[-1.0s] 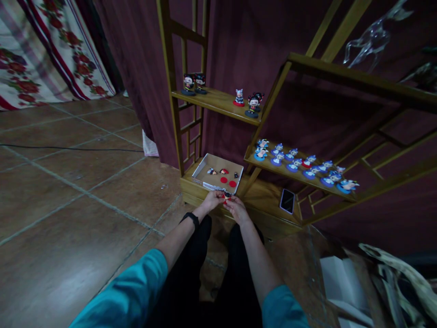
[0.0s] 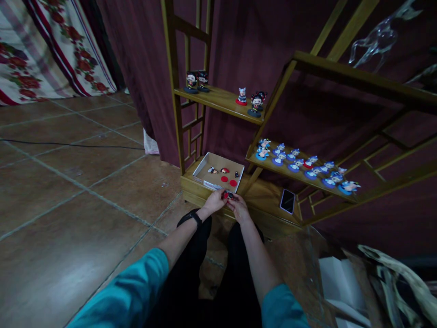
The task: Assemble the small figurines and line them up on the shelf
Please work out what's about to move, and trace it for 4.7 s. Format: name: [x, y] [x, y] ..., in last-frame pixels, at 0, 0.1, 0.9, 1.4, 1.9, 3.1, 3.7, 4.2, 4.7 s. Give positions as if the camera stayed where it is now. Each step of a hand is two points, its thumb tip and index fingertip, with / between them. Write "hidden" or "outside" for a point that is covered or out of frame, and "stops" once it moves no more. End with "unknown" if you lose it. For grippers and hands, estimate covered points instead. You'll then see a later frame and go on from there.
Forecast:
left hand: [228, 200]/[229, 190] [227, 200]/[228, 190] [223, 204]/[229, 193] [224, 202]/[229, 195] [224, 203]/[229, 195] [227, 202]/[228, 201] [229, 200]/[228, 200] [227, 198]/[227, 197] [227, 198]/[227, 194]

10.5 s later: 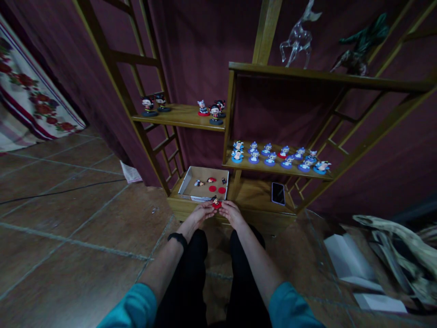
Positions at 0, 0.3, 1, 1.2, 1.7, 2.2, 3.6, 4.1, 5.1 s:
right hand: [222, 205]/[222, 203] [222, 205]/[221, 202] [220, 206]/[219, 202] [219, 207]/[218, 203] [219, 208]/[219, 203] stops

